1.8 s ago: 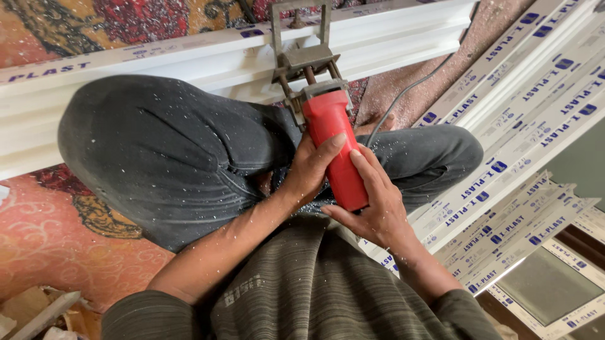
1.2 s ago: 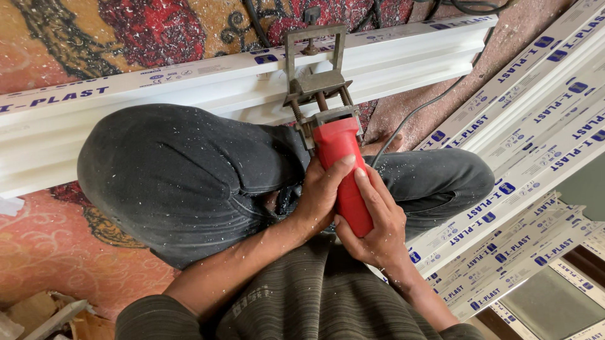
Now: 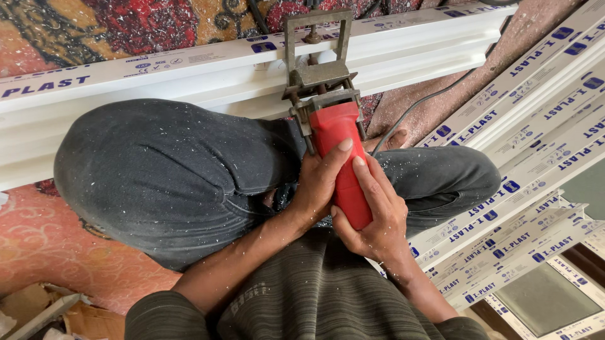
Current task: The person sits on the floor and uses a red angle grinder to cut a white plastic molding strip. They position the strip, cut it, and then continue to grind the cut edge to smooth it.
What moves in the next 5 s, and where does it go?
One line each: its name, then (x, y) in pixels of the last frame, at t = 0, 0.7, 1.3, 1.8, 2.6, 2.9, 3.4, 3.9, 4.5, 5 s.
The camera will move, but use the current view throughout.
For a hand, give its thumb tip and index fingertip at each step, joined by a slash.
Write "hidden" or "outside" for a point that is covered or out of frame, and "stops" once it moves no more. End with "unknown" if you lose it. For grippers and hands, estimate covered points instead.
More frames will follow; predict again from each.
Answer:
red angle grinder with metal guide jig: (339, 146) (342, 143) (348, 141) (351, 137) (352, 135) (345, 138) (344, 136) (343, 130) (330, 91) (324, 91)
left hand: (343, 144)/(349, 141) (347, 141)/(353, 139) (352, 142)/(356, 136) (356, 138)/(360, 133) (357, 136)/(360, 128) (350, 139)/(355, 129) (349, 140)/(355, 131) (348, 130)/(351, 117) (325, 77)/(340, 77) (319, 75)/(331, 68)
right hand: (338, 207)/(360, 158) (341, 202)/(364, 154) (345, 201)/(369, 154) (349, 198)/(373, 151) (349, 197)/(374, 148) (342, 201)/(365, 152) (336, 204)/(363, 150) (367, 216)/(362, 165) (349, 173)/(353, 126) (335, 176)/(347, 121)

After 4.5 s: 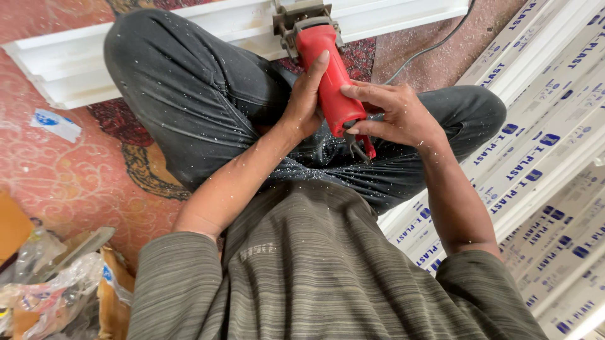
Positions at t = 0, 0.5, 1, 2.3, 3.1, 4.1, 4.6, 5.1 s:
red angle grinder with metal guide jig: (324, 66) (319, 66) (329, 95) (335, 101) (339, 99) stops
left hand: (319, 55)/(337, 63) (315, 56)/(329, 59) (329, 90)/(336, 85) (338, 98)/(346, 93) (341, 99)/(348, 95) (343, 100)/(349, 98) stops
right hand: (351, 136)/(345, 88) (337, 138)/(338, 83) (357, 166)/(351, 115) (338, 157)/(344, 108) (340, 155)/(346, 107) stops

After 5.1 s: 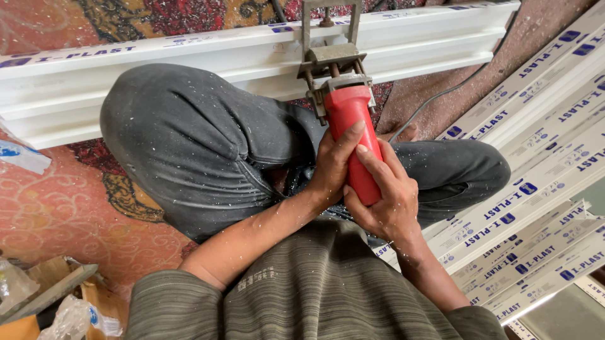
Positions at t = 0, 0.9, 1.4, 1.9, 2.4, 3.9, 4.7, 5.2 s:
red angle grinder with metal guide jig: (352, 129) (351, 124) (348, 117) (345, 110) (352, 113) (360, 109) (362, 109) (356, 108)
left hand: (355, 126)/(361, 122) (355, 120)/(362, 121) (349, 111)/(360, 115) (346, 105)/(359, 116) (353, 110)/(364, 116) (364, 104)/(376, 111) (366, 110)/(377, 113) (358, 110)/(370, 118)
right hand: (348, 189)/(361, 146) (349, 186)/(362, 141) (345, 176)/(357, 132) (341, 171)/(354, 128) (346, 171)/(363, 130) (356, 167)/(372, 128) (360, 169)/(374, 128) (353, 167)/(367, 124)

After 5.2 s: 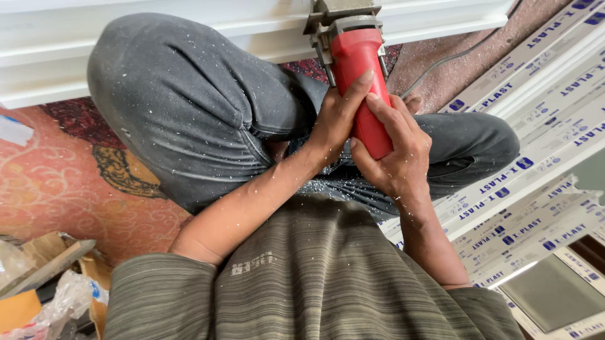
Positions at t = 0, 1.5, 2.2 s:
red angle grinder with metal guide jig: (361, 77) (359, 88) (358, 105)
left hand: (364, 80)/(375, 89) (362, 92)/(365, 82) (334, 156)/(327, 140)
right hand: (357, 141)/(373, 95) (374, 175)/(380, 120) (362, 168)/(379, 87)

